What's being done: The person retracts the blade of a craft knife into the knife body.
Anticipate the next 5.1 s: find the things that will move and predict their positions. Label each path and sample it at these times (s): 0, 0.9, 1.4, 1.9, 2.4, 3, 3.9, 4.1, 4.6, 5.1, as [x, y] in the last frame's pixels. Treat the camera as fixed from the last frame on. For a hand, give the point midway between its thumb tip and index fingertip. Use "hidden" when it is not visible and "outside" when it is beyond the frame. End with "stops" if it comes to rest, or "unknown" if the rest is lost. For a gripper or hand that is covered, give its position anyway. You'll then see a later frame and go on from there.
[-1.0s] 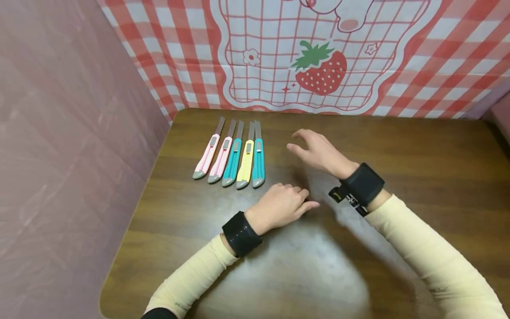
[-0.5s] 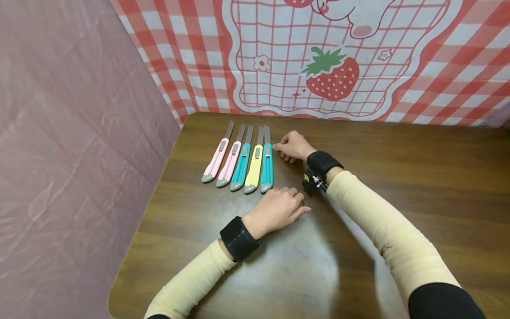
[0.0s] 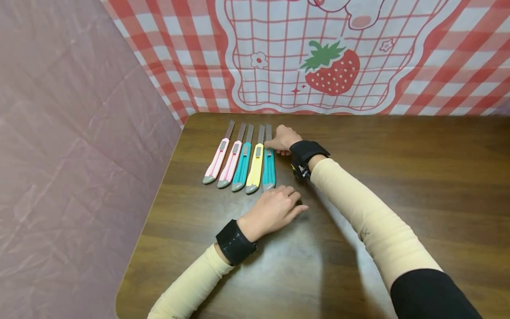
teal craft knife: [269, 166] [310, 161] [351, 165] [365, 164] [361, 162] [356, 163] [354, 162] stops
left hand: [307, 203] [303, 195] [326, 176] [349, 190] [351, 192] [348, 192] [347, 190] stops
right hand: [275, 148] [311, 139] [354, 139] [370, 140] [366, 140] [360, 143] [357, 145] stops

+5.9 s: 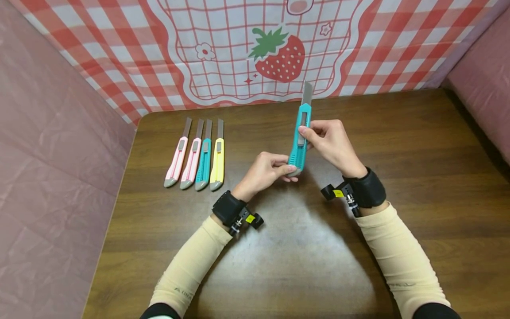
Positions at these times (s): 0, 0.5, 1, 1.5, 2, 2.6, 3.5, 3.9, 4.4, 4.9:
left hand: [301, 167] [301, 166] [300, 166] [299, 164] [295, 158] [296, 160] [294, 161] [295, 160] [295, 160] [293, 156]
right hand: [303, 131] [302, 132] [301, 134] [300, 135] [303, 131] [303, 136] [300, 142] [300, 143] [299, 144] [297, 139]

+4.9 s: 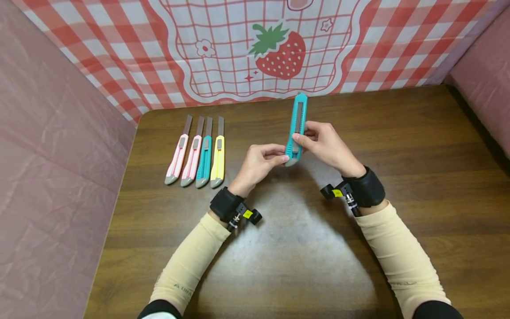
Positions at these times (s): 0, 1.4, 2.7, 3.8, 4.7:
teal craft knife: [296, 129] [294, 127] [337, 132] [356, 141] [363, 144]
left hand: [294, 153] [290, 151] [291, 155] [291, 156] [236, 134]
right hand: [297, 136] [294, 140] [341, 134] [361, 141] [366, 128]

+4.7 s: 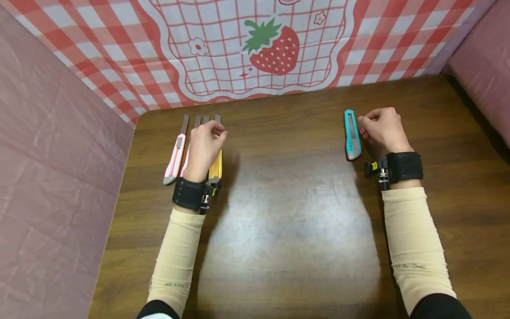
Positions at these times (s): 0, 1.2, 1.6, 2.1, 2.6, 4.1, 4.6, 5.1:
yellow craft knife: [217, 165] [225, 154] [229, 154] [258, 160] [277, 165] [307, 140] stops
left hand: [231, 132] [228, 150] [233, 153] [268, 148] [290, 152] [300, 168] stops
right hand: [363, 122] [363, 116] [365, 114] [335, 119] [289, 142] [314, 114] [312, 116] [311, 119]

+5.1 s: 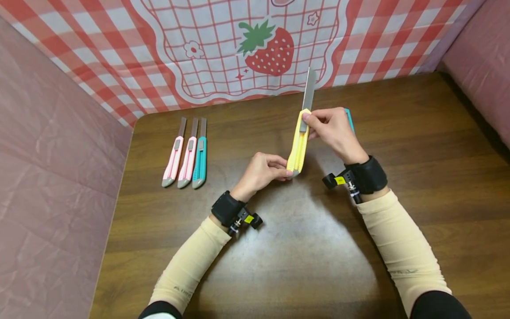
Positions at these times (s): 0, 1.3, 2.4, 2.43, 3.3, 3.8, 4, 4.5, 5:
left hand: [297, 170] [293, 166] [296, 167] [296, 166] [294, 163] stops

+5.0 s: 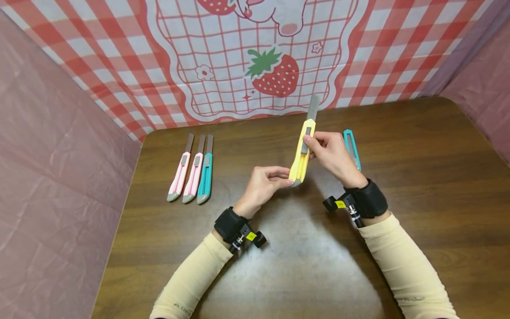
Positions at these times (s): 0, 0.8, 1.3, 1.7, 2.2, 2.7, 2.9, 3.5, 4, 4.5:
yellow craft knife: [303, 152] [302, 153] [299, 149] [299, 148] [299, 149] [296, 150] stops
right hand: [307, 141] [304, 145] [302, 142] [301, 145] [301, 146] [298, 149] [298, 149] [298, 147] [295, 152] [296, 153]

